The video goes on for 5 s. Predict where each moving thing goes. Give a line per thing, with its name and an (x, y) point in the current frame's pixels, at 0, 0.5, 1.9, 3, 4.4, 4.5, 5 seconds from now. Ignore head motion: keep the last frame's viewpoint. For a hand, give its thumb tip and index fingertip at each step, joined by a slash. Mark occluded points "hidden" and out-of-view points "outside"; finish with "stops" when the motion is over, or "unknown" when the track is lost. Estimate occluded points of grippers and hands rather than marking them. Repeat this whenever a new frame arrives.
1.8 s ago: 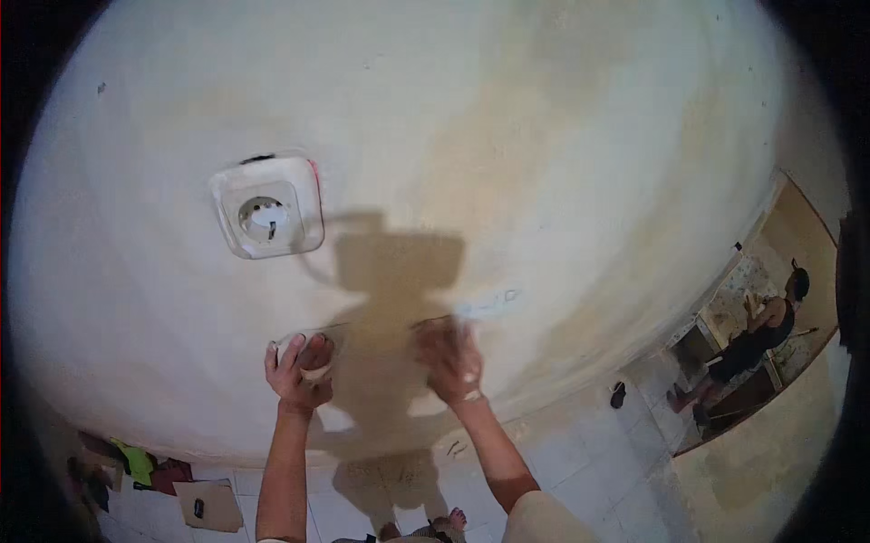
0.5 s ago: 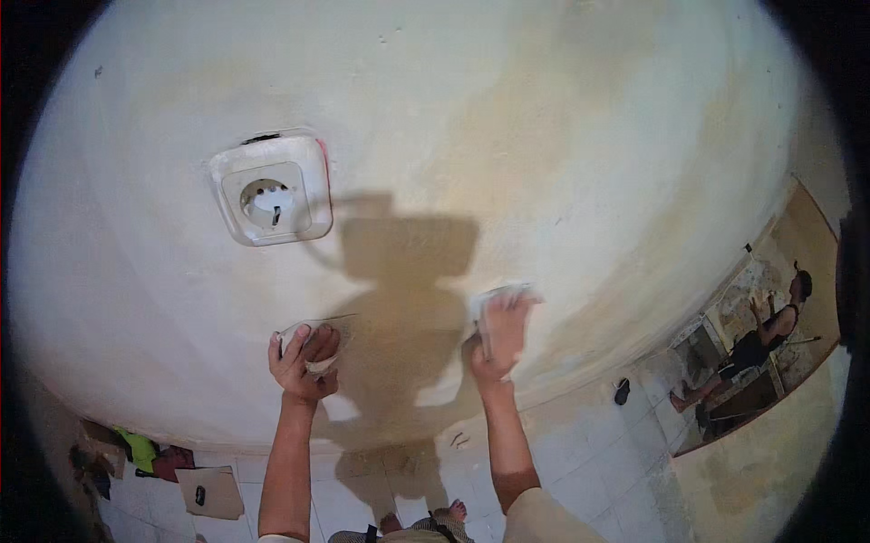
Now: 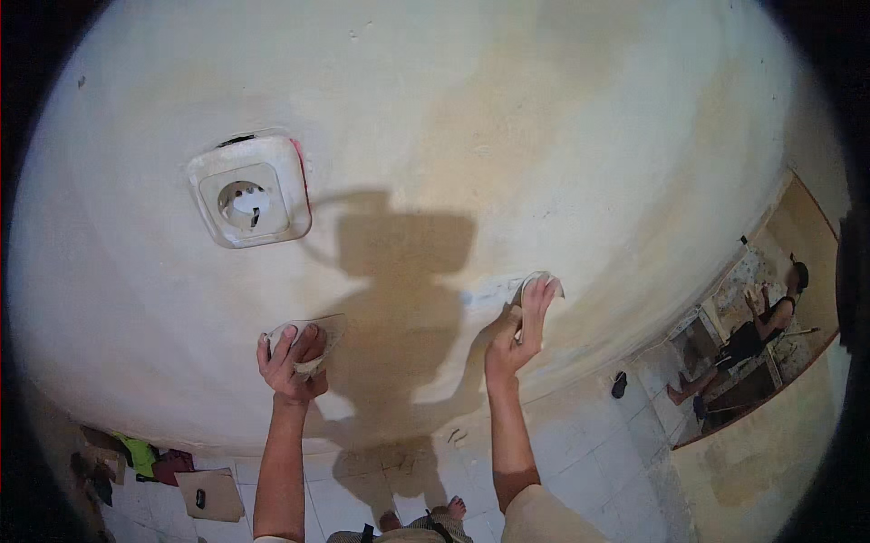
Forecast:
piece of sandpaper: (307, 343) (308, 340) (252, 340) (368, 381) (422, 343) (422, 342) (420, 336)
piece of sandpaper: (538, 295) (501, 304) (554, 335) (500, 409) (511, 410) (512, 413) (533, 399)
left hand: (314, 356)/(320, 335) (317, 352)/(321, 333) (270, 357)/(256, 337) (394, 400)/(345, 369) (442, 363)/(414, 328) unknown
right hand: (497, 313)/(522, 282) (488, 329)/(503, 300) (547, 339)/(555, 323) (509, 389)/(510, 381) (517, 397)/(539, 373) (516, 399)/(537, 374) (541, 401)/(546, 384)

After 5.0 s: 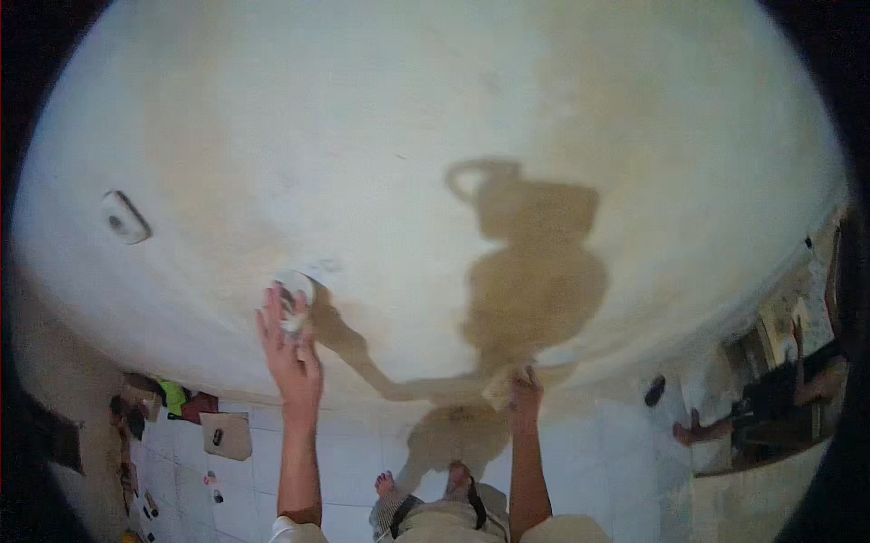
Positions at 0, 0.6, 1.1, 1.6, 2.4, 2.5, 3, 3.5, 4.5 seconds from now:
piece of sandpaper: (294, 297) (229, 297) (242, 296) (243, 299) (254, 294) stops
piece of sandpaper: (508, 387) (477, 289) (406, 279) (418, 265) (433, 265) (382, 279) (387, 283) (394, 285) (373, 286)
left hand: (297, 330)/(294, 296) (248, 314)/(237, 286) (256, 316)/(248, 287) (256, 320)/(248, 289) (260, 314)/(260, 290) stops
right hand: (516, 392)/(526, 374) (451, 302)/(458, 277) (400, 295)/(377, 273) (394, 293)/(383, 254) (398, 284)/(407, 246) (366, 313)/(353, 279) (388, 307)/(367, 267) (389, 310)/(374, 270) (366, 316)/(345, 278)

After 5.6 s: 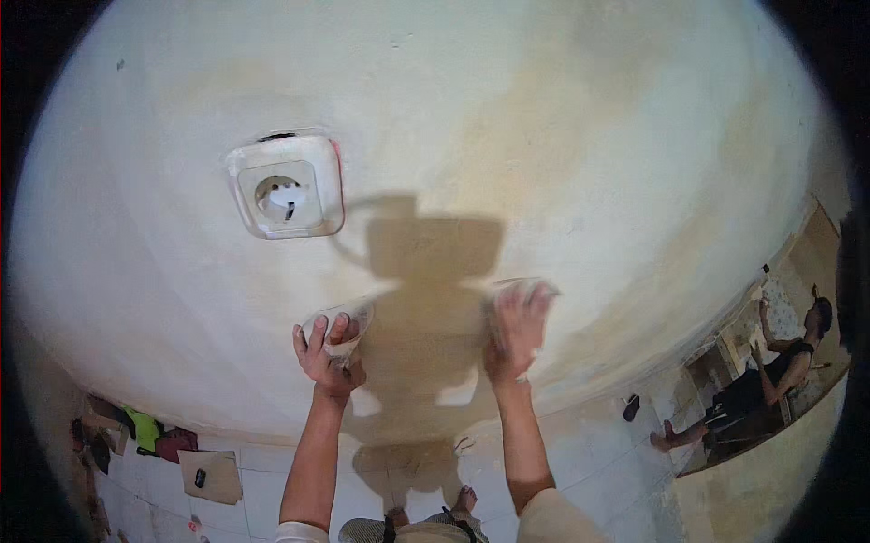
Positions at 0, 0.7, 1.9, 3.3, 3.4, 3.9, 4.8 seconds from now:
piece of sandpaper: (522, 303) (473, 320) (561, 283) (538, 303) (446, 326) (444, 332) (447, 334)
right hand: (482, 323)/(491, 292) (461, 333)/(486, 301) (516, 307)/(515, 280) (498, 324)/(519, 299) (458, 341)/(462, 315) stops

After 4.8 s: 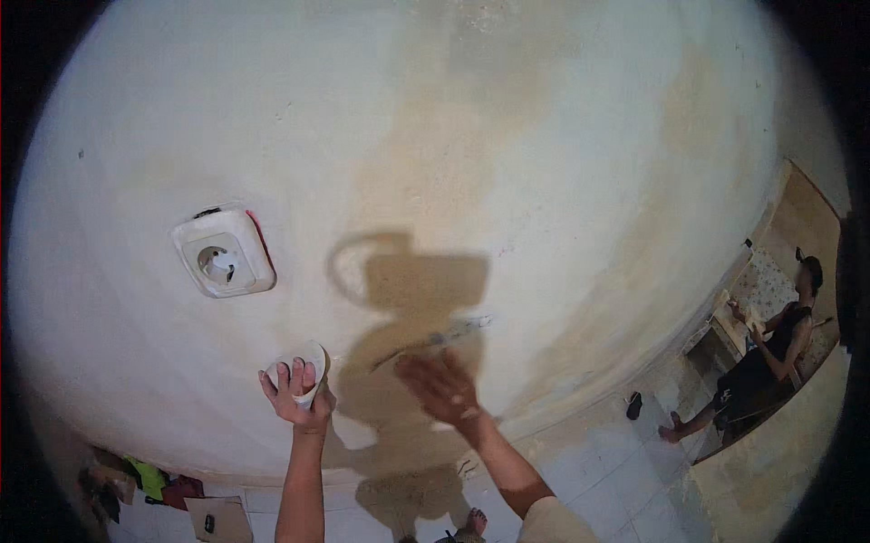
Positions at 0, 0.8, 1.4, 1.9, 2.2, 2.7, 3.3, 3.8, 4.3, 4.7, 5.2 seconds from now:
piece of sandpaper: (299, 371) (305, 370) (296, 371) (297, 359) (306, 355) stops
piece of sandpaper: (416, 367) (446, 341) (426, 351) (499, 312) (482, 320) (465, 321) (555, 299) (552, 298) (536, 307) stops
left hand: (320, 379)/(312, 360) (316, 377)/(314, 363) (313, 376)/(307, 361) (313, 373)/(303, 351) (321, 370)/(315, 341) stops
right hand: (433, 375)/(425, 350) (427, 373)/(416, 347) (428, 371)/(416, 347) (485, 347)/(481, 313) (462, 343)/(456, 319) (464, 348)/(451, 324) (512, 320)/(526, 293) (509, 321)/(523, 296) (501, 330)/(513, 305) stops

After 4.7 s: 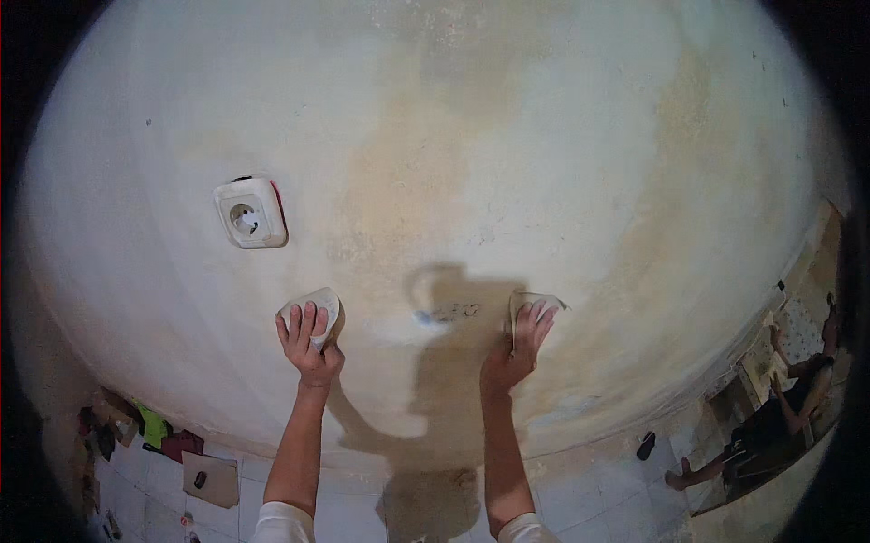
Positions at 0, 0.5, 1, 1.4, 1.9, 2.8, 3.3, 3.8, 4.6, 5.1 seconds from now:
piece of sandpaper: (534, 314) (535, 312) (519, 304) (532, 295) (487, 310) (500, 312) (474, 318) (409, 335) (509, 304) (496, 305)
right hand: (497, 329)/(509, 305) (493, 330)/(506, 306) (483, 327)/(493, 300) (494, 318)/(510, 290) (452, 331)/(462, 303) (461, 328)/(474, 302) (450, 337)/(460, 309) (424, 350)/(416, 328) (464, 325)/(472, 303) (459, 325)/(473, 300)

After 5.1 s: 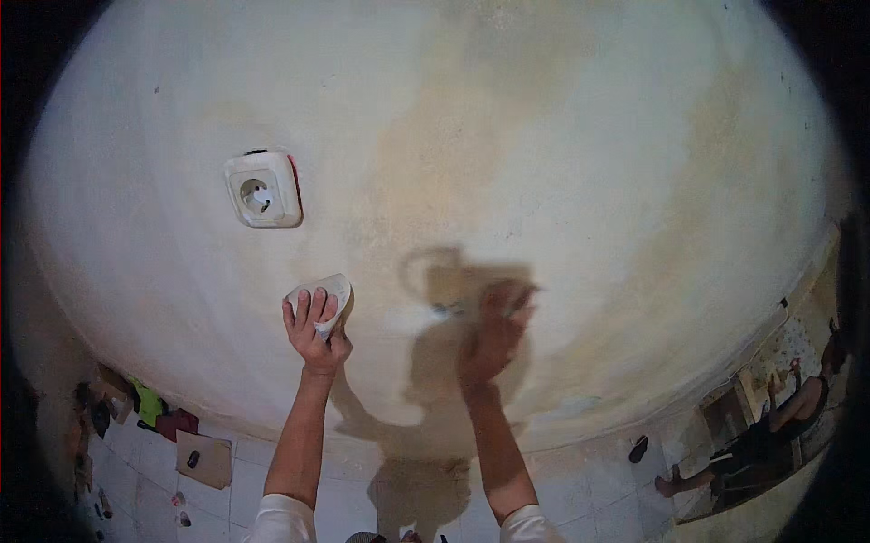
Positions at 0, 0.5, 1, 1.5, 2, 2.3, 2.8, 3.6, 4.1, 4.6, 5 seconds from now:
piece of sandpaper: (322, 301) (322, 301) (323, 300) (435, 322) (445, 319) (407, 303) (430, 329) (409, 326) (443, 334) (463, 336) (396, 325)
piece of sandpaper: (507, 300) (511, 297) (610, 243) stops
right hand: (469, 319)/(484, 294) (490, 319)/(495, 289) (585, 262)/(606, 231) (581, 258)/(602, 231) (588, 260)/(607, 234) (586, 258)/(606, 232) (593, 256)/(611, 233) stops

